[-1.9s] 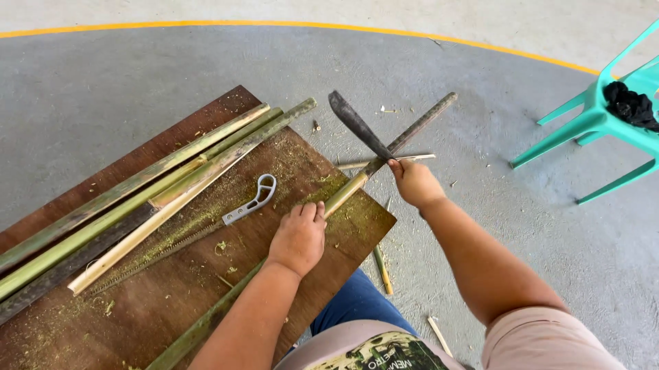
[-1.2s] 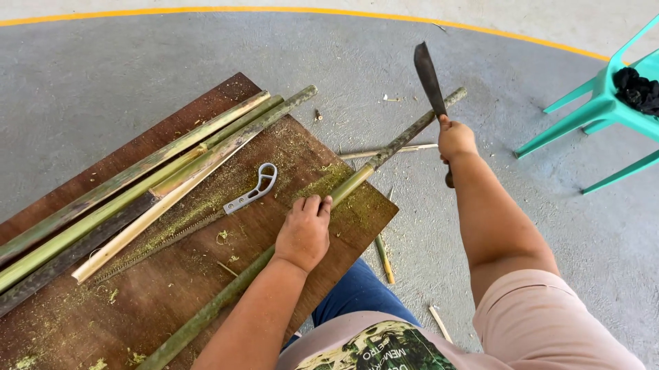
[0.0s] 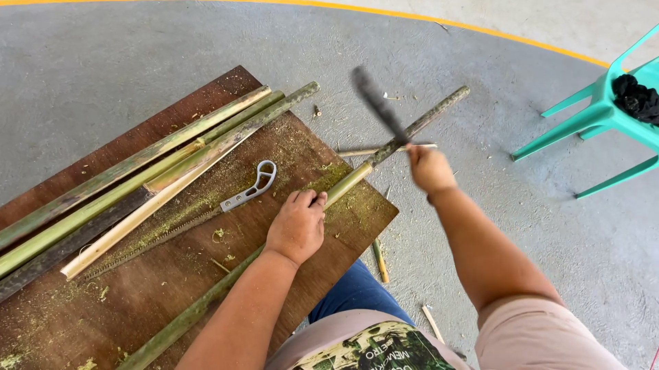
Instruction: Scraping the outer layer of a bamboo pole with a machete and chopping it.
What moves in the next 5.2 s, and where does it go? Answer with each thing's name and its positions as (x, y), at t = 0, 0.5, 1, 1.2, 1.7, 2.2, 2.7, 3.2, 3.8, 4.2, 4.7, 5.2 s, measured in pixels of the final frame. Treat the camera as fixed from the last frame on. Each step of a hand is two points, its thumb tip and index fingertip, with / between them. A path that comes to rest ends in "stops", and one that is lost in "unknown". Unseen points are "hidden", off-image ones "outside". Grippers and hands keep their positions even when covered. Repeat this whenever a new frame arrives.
machete with dark blade: (389, 120) (421, 102) (428, 98) (374, 128) (375, 125) (397, 112) (406, 109) (409, 107) (437, 93) (394, 136) (445, 131) (445, 116)
long green bamboo pole: (334, 192) (333, 192) (333, 192) (332, 195) (332, 193) (331, 196) (331, 198) (329, 200) (326, 195) (328, 192) (326, 195) (309, 204)
left hand: (321, 216)/(323, 197) (319, 216)/(321, 193) (321, 213)/(322, 197) (320, 216)/(323, 197) (320, 215)/(321, 196) (319, 218)/(320, 197) (319, 217)/(322, 198) (317, 217)/(321, 200) (316, 214)/(317, 198) (317, 215)/(319, 193) (322, 212)/(315, 193) (316, 210)/(293, 211)
right hand: (411, 146)/(412, 159) (421, 130)/(426, 144) (428, 119)/(425, 138) (396, 150)/(399, 155) (402, 150)/(404, 156) (418, 139)/(414, 141) (426, 136)/(429, 145) (429, 136)/(429, 140) (438, 113)/(434, 131) (415, 159)/(410, 177) (453, 152)/(443, 172) (448, 137)/(438, 155)

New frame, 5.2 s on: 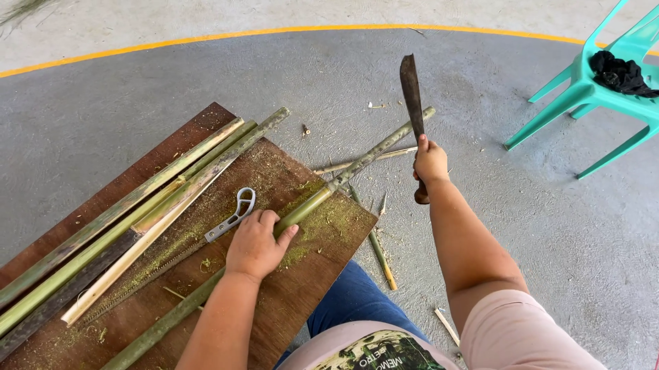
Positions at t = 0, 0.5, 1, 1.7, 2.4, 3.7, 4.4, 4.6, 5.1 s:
machete with dark blade: (416, 117) (423, 111) (416, 108) (362, 134) (359, 138) (344, 156) (361, 144) (389, 118) (401, 110)
right hand: (422, 137)/(416, 155) (423, 128)/(421, 141) (415, 128)/(412, 143) (379, 160)/(385, 171) (381, 163)/(385, 169) (373, 177)/(382, 181) (385, 163)/(389, 173) (403, 140)/(408, 152) (402, 130)/(407, 142)

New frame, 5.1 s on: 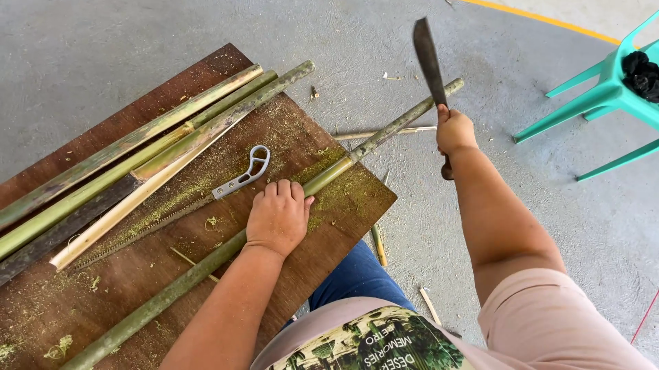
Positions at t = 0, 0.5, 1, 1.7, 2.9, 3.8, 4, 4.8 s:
machete with dark blade: (436, 86) (419, 85) (413, 86) (401, 96) (375, 121) (507, 159) (497, 180) (418, 131)
left hand: (312, 200)/(292, 194) (313, 201)/(295, 194) (315, 200)/(295, 194) (311, 201)/(293, 196) (309, 199)/(291, 197) (324, 199)/(303, 198) stops
right hand: (434, 108)/(434, 122) (422, 106)/(420, 119) (419, 109)/(417, 124) (413, 122)/(415, 135) (394, 144)/(399, 152) (487, 171)/(487, 176) (480, 193)/(480, 192) (419, 173)/(429, 165)

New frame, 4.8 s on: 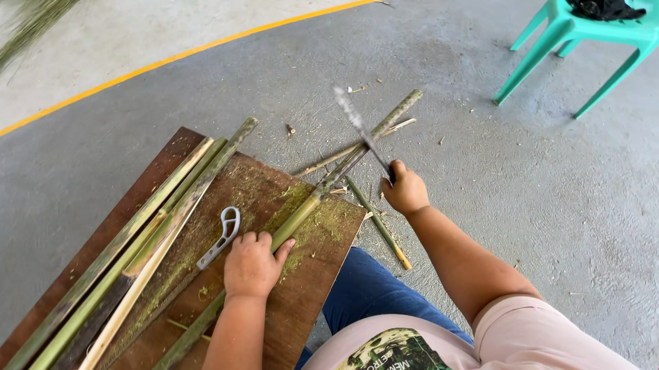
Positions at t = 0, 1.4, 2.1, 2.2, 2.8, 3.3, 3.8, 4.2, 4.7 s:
machete with dark blade: (369, 142) (415, 97) (438, 197) (441, 196) (419, 172) (357, 158) (391, 129) (385, 134) (413, 94)
left hand: (293, 241)/(266, 248) (288, 248)/(260, 257) (297, 245)/(271, 256) (296, 247)/(274, 254) (298, 247)/(279, 243) (296, 240)/(270, 248) stops
right hand: (384, 179)/(392, 168) (412, 143)/(415, 141) (429, 219)/(434, 220) (433, 220)/(438, 221) (409, 190)/(418, 185) (379, 178)/(380, 175) (405, 155)/(404, 149) (396, 161)/(394, 151) (408, 143)/(412, 137)

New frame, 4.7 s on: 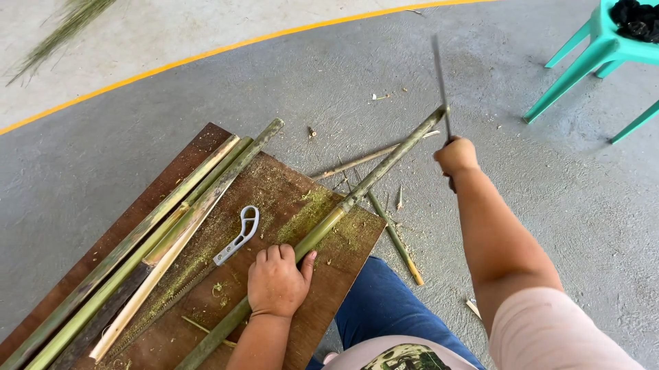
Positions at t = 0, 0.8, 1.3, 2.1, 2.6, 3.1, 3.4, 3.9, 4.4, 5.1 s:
machete with dark blade: (445, 106) (408, 153) (413, 130) (383, 155) (408, 137) (416, 127) (387, 154) (385, 161) (392, 155) (413, 108)
right hand: (435, 156)/(441, 150) (424, 182)/(425, 173) (420, 167)/(425, 161) (407, 189)/(408, 178) (418, 167)/(423, 156) (419, 159)/(424, 155) (410, 190)/(410, 180) (411, 190)/(411, 186) (412, 179)/(412, 169) (412, 154)/(413, 149)

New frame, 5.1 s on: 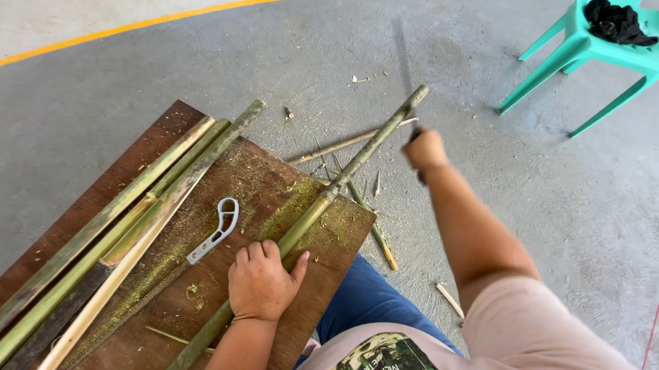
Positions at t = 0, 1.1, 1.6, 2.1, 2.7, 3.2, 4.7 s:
machete with dark blade: (410, 98) (390, 163) (407, 122) (407, 110) (368, 164) (361, 161) (396, 107)
long green bamboo pole: (287, 243) (267, 272) (266, 272) (268, 270) (269, 272) stops
left hand: (305, 254)/(269, 255) (274, 283)/(247, 282) (276, 282)/(246, 289) (278, 280)/(249, 283) (279, 281)/(252, 288) (276, 283)/(248, 289) (275, 286)/(247, 292)
right hand: (404, 147)/(405, 142) (411, 202)/(415, 187) (413, 169)/(416, 165) (423, 155)/(424, 148) (394, 197)/(396, 192) (390, 189)/(391, 188) (402, 154)/(410, 141)

